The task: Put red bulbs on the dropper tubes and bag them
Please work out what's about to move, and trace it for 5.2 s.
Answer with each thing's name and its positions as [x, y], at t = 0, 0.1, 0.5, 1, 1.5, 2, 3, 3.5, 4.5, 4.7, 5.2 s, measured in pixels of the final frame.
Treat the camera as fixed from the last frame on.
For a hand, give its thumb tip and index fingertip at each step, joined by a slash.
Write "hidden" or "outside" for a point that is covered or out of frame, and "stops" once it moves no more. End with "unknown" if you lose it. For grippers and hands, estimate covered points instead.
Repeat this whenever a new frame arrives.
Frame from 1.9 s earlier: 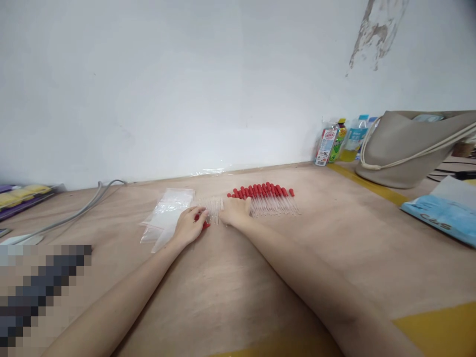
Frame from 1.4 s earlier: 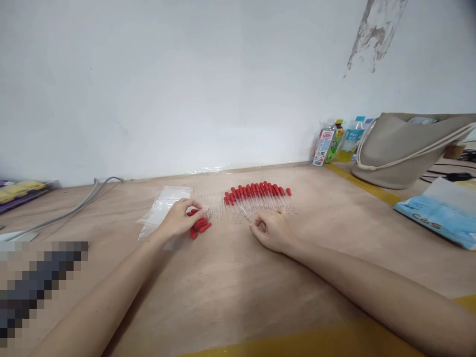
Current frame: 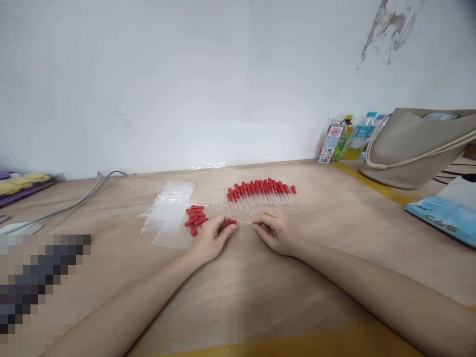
red rubber bulb: [231, 222] [231, 222] [232, 233] [232, 233] [256, 192] [249, 190] hidden hidden hidden hidden hidden
clear dropper tube: [248, 223] [248, 223] [249, 231] [249, 231] [267, 199] [254, 201] hidden hidden hidden hidden hidden
red rubber bulb: hidden hidden hidden hidden hidden hidden [199, 211] [184, 216] [230, 226] [230, 227] [232, 231]
left hand: [235, 226]/[235, 225] [235, 226]/[235, 226] [239, 235]/[240, 235] [239, 236]/[240, 234] [234, 234]/[236, 225] [234, 235]/[236, 237] [210, 209]/[208, 213] [192, 220]/[189, 218] [236, 229]/[237, 228] [235, 228]/[237, 228] [237, 235]/[238, 234]
right hand: [257, 226]/[254, 228] [256, 227]/[254, 229] [255, 230]/[254, 232] [251, 230]/[255, 236] [266, 201]/[267, 206] [248, 190]/[257, 199] [252, 236]/[255, 232] [254, 233]/[254, 237] [256, 228]/[247, 226] [252, 231]/[247, 229] [252, 230]/[246, 229]

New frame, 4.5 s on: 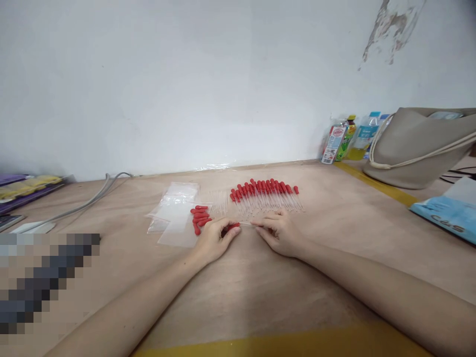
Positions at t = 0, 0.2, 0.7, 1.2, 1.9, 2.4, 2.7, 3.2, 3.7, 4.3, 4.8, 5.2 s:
red rubber bulb: [234, 225] [234, 226] [236, 230] [235, 230] [238, 235] [239, 228] [253, 190] [249, 184] hidden hidden hidden hidden
clear dropper tube: [250, 224] [250, 226] [250, 228] [250, 229] [249, 234] [254, 227] [263, 199] [252, 194] hidden hidden hidden hidden
red rubber bulb: hidden hidden hidden hidden hidden hidden hidden hidden [206, 221] [206, 222] [235, 225] [231, 221]
clear dropper tube: hidden hidden hidden hidden hidden hidden hidden hidden [229, 206] [246, 229] [248, 233] [253, 220]
left hand: [239, 228]/[240, 227] [238, 228]/[241, 228] [240, 234]/[242, 234] [240, 233]/[243, 230] [242, 237]/[246, 234] [240, 234]/[241, 221] [238, 235]/[241, 232] [239, 234]/[241, 235] [214, 217]/[211, 218] [214, 221]/[211, 225] [236, 228]/[237, 225] [234, 224]/[237, 223]
right hand: [259, 228]/[251, 225] [255, 230]/[250, 228] [255, 229]/[249, 228] [255, 230]/[247, 230] [249, 234]/[245, 237] [253, 226]/[258, 228] [257, 193]/[262, 200] [245, 190]/[251, 195] [228, 202]/[231, 202] [250, 234]/[255, 234] [252, 238]/[256, 237] [263, 222]/[258, 218]

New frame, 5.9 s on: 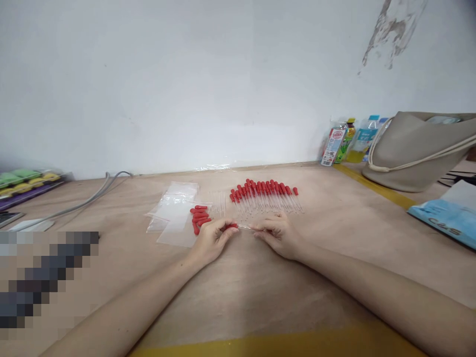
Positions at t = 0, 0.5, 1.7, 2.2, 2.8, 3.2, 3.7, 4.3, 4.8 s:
red rubber bulb: [231, 226] [236, 236] [257, 198] [269, 186] hidden hidden hidden hidden hidden
clear dropper tube: [248, 228] [252, 232] [269, 206] [273, 199] hidden hidden hidden hidden hidden
red rubber bulb: hidden hidden hidden hidden [200, 207] [193, 207] [200, 199] [236, 219] [234, 221]
clear dropper tube: hidden hidden hidden hidden [223, 205] [226, 205] [258, 208] [253, 221] [251, 224]
left hand: [236, 229]/[237, 228] [241, 239]/[242, 238] [241, 238]/[242, 230] [241, 238]/[242, 238] [207, 207]/[206, 207] [201, 205]/[200, 205] [201, 200]/[201, 201] [238, 224]/[241, 222] [238, 225]/[240, 224]
right hand: [256, 233]/[251, 232] [262, 232]/[253, 232] [270, 208]/[272, 216] [267, 190]/[273, 196] [224, 205]/[229, 208] [225, 207]/[230, 209] [264, 213]/[260, 208] [262, 225]/[260, 227] [257, 232]/[257, 234]

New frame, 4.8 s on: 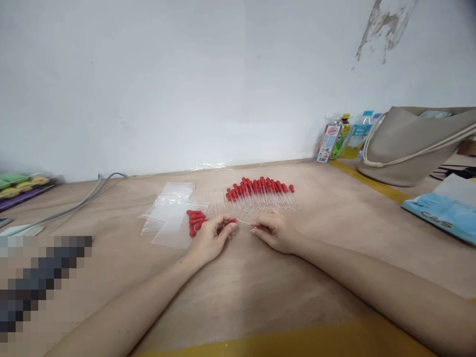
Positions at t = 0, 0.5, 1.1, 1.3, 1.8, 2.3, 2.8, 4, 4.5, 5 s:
red rubber bulb: [231, 220] [234, 230] [235, 232] [235, 234] [233, 238] [232, 233] [260, 191] hidden hidden hidden
clear dropper tube: [247, 223] [250, 229] [250, 229] [250, 231] [247, 236] [245, 231] [268, 201] hidden hidden hidden
red rubber bulb: hidden hidden hidden hidden hidden hidden hidden [198, 210] [181, 210] [183, 212]
left hand: [235, 224]/[236, 224] [238, 233]/[239, 232] [239, 235]/[240, 234] [240, 237]/[241, 235] [239, 241]/[241, 238] [239, 236]/[240, 233] [238, 234]/[240, 231] [207, 207]/[207, 209] [194, 209]/[193, 212] [193, 210]/[196, 212]
right hand: [254, 231]/[254, 233] [258, 229]/[254, 229] [259, 227]/[254, 228] [259, 229]/[258, 233] [251, 235]/[258, 242] [248, 231]/[255, 241] [263, 197]/[268, 204] unknown

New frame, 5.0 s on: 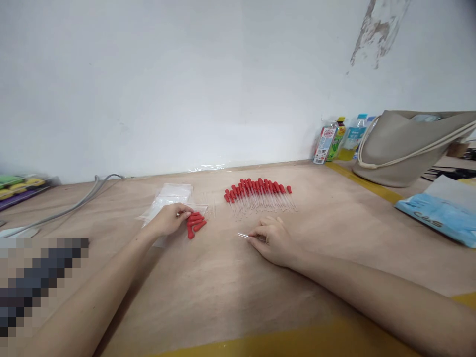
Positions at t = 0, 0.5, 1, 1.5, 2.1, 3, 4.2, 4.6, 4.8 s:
red rubber bulb: [181, 213] [200, 203] [234, 223] [232, 221] [235, 230] [236, 232] [237, 190] hidden hidden
clear dropper tube: [248, 236] [250, 224] [251, 221] [250, 221] [248, 227] [245, 232] [240, 204] hidden hidden
left hand: [191, 211]/[194, 213] [196, 205]/[199, 204] [233, 227]/[238, 222] [236, 225]/[238, 224] [239, 231]/[244, 229] [238, 236]/[244, 230] [196, 206]/[196, 205] [198, 210]/[199, 208] [202, 210]/[207, 212]
right hand: [250, 238]/[251, 242] [253, 227]/[252, 227] [253, 225]/[250, 225] [253, 224]/[249, 225] [251, 225]/[247, 227] [246, 232]/[244, 234] [235, 192]/[242, 197] [212, 204]/[217, 207] [218, 207]/[223, 211]

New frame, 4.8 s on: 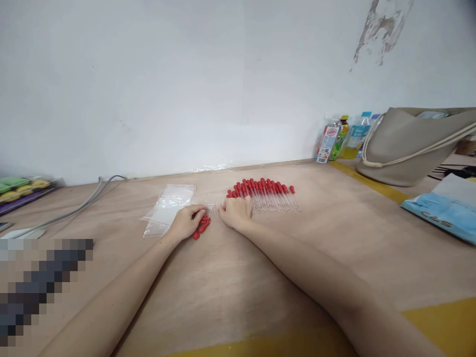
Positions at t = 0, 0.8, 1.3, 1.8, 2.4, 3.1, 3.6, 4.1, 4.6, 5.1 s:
red rubber bulb: [196, 215] [195, 210] [220, 206] [233, 222] [236, 232] [236, 236] [243, 203] [233, 195] hidden hidden
clear dropper tube: [219, 210] [244, 221] [251, 219] [248, 225] [250, 230] [250, 234] [254, 211] [238, 208] hidden hidden
left hand: [205, 211]/[210, 212] [207, 210]/[204, 212] [217, 207]/[219, 204] [234, 225]/[236, 224] [239, 233]/[242, 235] [242, 238]/[243, 236] [224, 221]/[220, 207] [202, 210]/[199, 212] [203, 211]/[203, 210] [196, 208]/[193, 216]
right hand: [220, 207]/[226, 212] [254, 223]/[254, 225] [260, 223]/[253, 220] [255, 229]/[252, 229] [257, 229]/[252, 231] [252, 234]/[253, 237] [252, 212]/[252, 217] [233, 197]/[240, 202] [224, 203]/[229, 209] [233, 216]/[237, 223]

